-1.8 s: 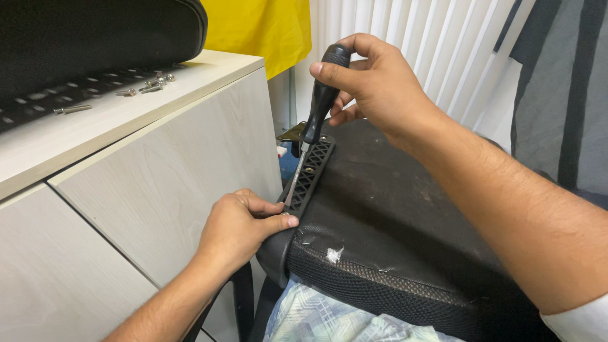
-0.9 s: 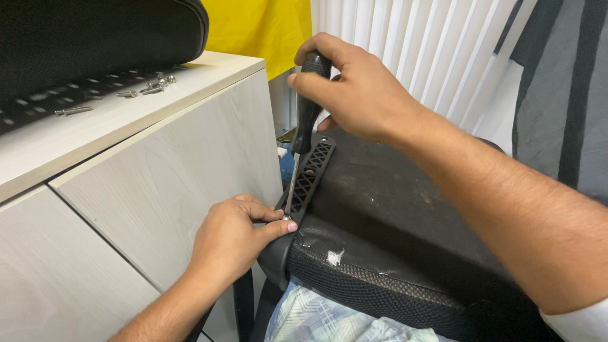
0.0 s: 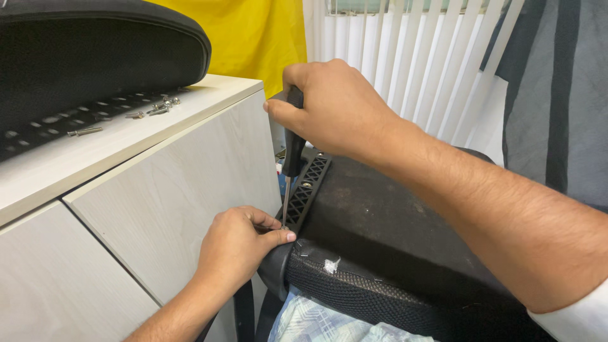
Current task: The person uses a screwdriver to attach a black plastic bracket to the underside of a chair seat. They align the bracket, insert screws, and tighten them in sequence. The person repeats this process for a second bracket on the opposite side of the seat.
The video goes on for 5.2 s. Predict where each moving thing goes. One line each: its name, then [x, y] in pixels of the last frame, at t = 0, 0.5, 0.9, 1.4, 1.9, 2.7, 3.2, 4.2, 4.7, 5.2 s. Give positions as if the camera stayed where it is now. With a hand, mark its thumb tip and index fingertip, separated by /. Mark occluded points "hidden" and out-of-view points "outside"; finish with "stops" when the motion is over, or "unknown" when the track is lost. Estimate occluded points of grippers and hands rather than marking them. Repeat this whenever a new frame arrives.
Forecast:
black-handled screwdriver: [293, 157] [304, 156] [295, 153] [301, 149] [297, 150] [286, 154] [301, 154] [279, 157] [281, 155] [285, 157]
left hand: [294, 236]/[274, 235] [291, 233]/[273, 234] [293, 233]/[275, 230] [294, 234]/[279, 231] [296, 232]/[280, 232] [290, 233]/[273, 228] [286, 247]/[280, 223] [294, 248]/[287, 236] [294, 243]/[282, 226] [288, 241]/[281, 228]
right hand: [275, 105]/[301, 100] [300, 103]/[331, 106] [296, 122]/[279, 87] [300, 110]/[300, 94] [290, 112]/[296, 92] [269, 136]/[274, 92] [296, 116]/[324, 114] [254, 139]/[247, 100] [262, 139]/[262, 105] [265, 133]/[283, 113]

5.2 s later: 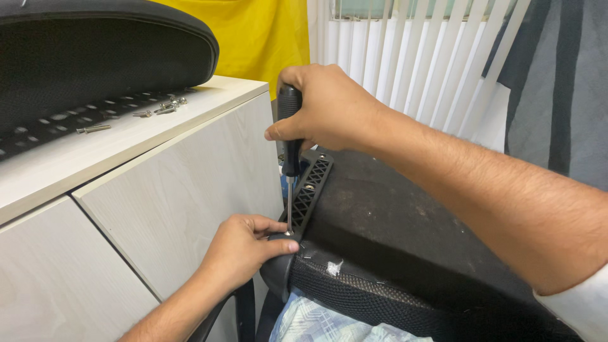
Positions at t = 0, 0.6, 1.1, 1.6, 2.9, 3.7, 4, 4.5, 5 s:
black-handled screwdriver: [291, 161] [295, 162] [291, 169] [290, 166] [313, 165] [297, 170] [299, 170] [360, 132] [366, 216]
left hand: [291, 244]/[284, 232] [280, 235]/[282, 234] [280, 239]/[283, 228] [281, 240]/[286, 224] [281, 234]/[287, 228] [278, 237]/[283, 230] [281, 235]/[284, 226] [292, 201]/[287, 204] [295, 193]/[290, 195]
right hand: [271, 137]/[290, 117] [284, 129]/[307, 89] [275, 115]/[296, 115] [279, 126]/[310, 125] [305, 122]/[323, 114] [282, 155]/[299, 132] [285, 148]/[305, 123] [347, 69]/[372, 79] [322, 157]/[334, 172]

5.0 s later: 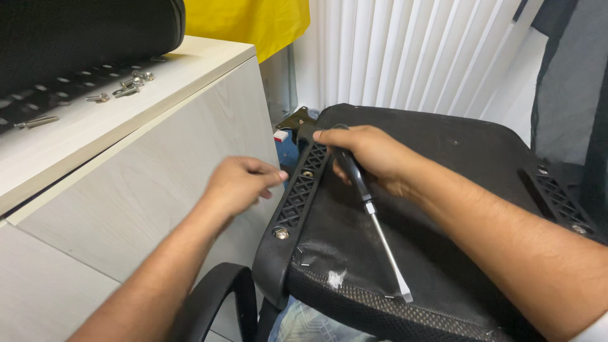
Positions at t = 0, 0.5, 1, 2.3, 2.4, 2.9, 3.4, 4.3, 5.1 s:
black-handled screwdriver: [369, 205] [363, 225] [361, 230] [374, 220] [382, 213] [385, 186] [395, 188] [402, 194] [400, 176]
black plastic lattice armrest bracket: [302, 189] [302, 189] [302, 189] [302, 189] [302, 189] [302, 189] [302, 189] [316, 191] [311, 201]
silver screw: hidden hidden [110, 109] [244, 96] [278, 123] [322, 148] [330, 165] [337, 178] [343, 150]
left hand: [286, 176]/[280, 178] [140, 102]/[131, 88] [104, 103]/[106, 102] [240, 94]/[238, 94] [271, 117]/[272, 121] [318, 139]/[318, 149] [293, 161]/[288, 149] [298, 174]/[311, 191] [318, 145]/[327, 167]
right hand: [316, 135]/[331, 153] [310, 162]/[324, 178] [311, 171]/[323, 185] [333, 164]/[339, 174] [339, 163]/[336, 162] [325, 148]/[321, 146] [331, 164]/[334, 161] [339, 175]/[340, 173] [345, 144]/[346, 144]

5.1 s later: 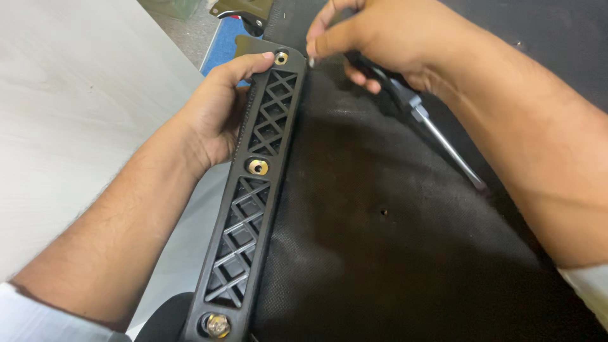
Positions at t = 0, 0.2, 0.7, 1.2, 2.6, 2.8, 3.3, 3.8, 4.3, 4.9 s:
black-handled screwdriver: [412, 105] [386, 78] [375, 74] [377, 85] outside outside outside outside outside outside
black plastic lattice armrest bracket: [252, 193] [248, 193] [255, 183] [252, 181] [241, 187] [251, 176] [255, 181] [258, 179] stops
silver screw: [312, 61] [285, 39] [276, 51] [281, 54] [270, 59] [280, 56] [284, 56] [287, 56] [288, 55] [274, 62]
left hand: [267, 54]/[291, 90] [254, 45]/[273, 77] [272, 47]/[273, 40] [277, 53]/[271, 50] [266, 67]/[263, 49] [272, 60]/[234, 56] [280, 58]/[296, 82] stops
right hand: [313, 50]/[315, 48] [285, 27]/[290, 27] [279, 56]/[289, 38] [288, 52]/[290, 49] outside outside outside outside outside outside

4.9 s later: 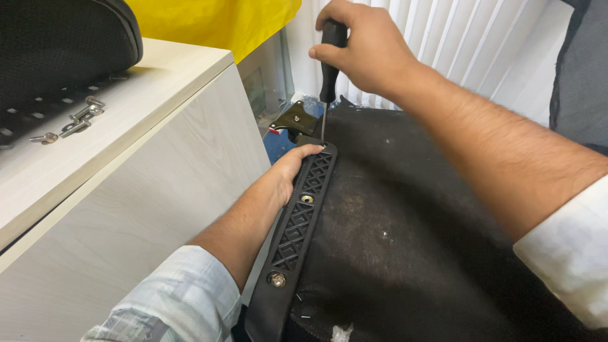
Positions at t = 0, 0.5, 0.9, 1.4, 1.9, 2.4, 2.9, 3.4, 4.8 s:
right hand: [317, 55]/[326, 31] [319, 46]/[339, 53] [334, 49]/[329, 30] [321, 47]/[344, 48] [327, 57]/[350, 54] [328, 65]/[322, 28] [328, 76]/[338, 59] [329, 61]/[334, 33] [336, 87]/[343, 57]

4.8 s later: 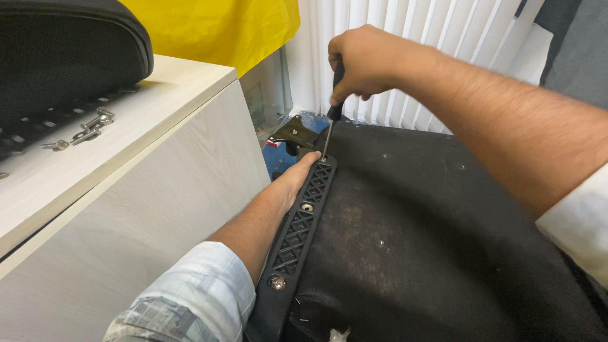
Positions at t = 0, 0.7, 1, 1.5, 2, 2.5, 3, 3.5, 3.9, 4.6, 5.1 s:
left hand: [320, 153]/[332, 170] [319, 153]/[330, 171] [319, 153]/[330, 171] [319, 154]/[330, 172] [318, 154]/[331, 169] [322, 154]/[335, 171] [321, 155]/[336, 171] [319, 152]/[332, 173] [321, 153]/[334, 174] [335, 130]/[329, 109] [344, 111]/[345, 130]
right hand: [337, 103]/[343, 75] [363, 95]/[341, 78] [363, 96]/[343, 80] [356, 107]/[345, 91] [341, 98]/[366, 100] [351, 94]/[330, 80] [324, 101]/[328, 88] [339, 84]/[337, 67] [318, 71]/[323, 65] [315, 58]/[319, 65] [310, 66]/[307, 68]

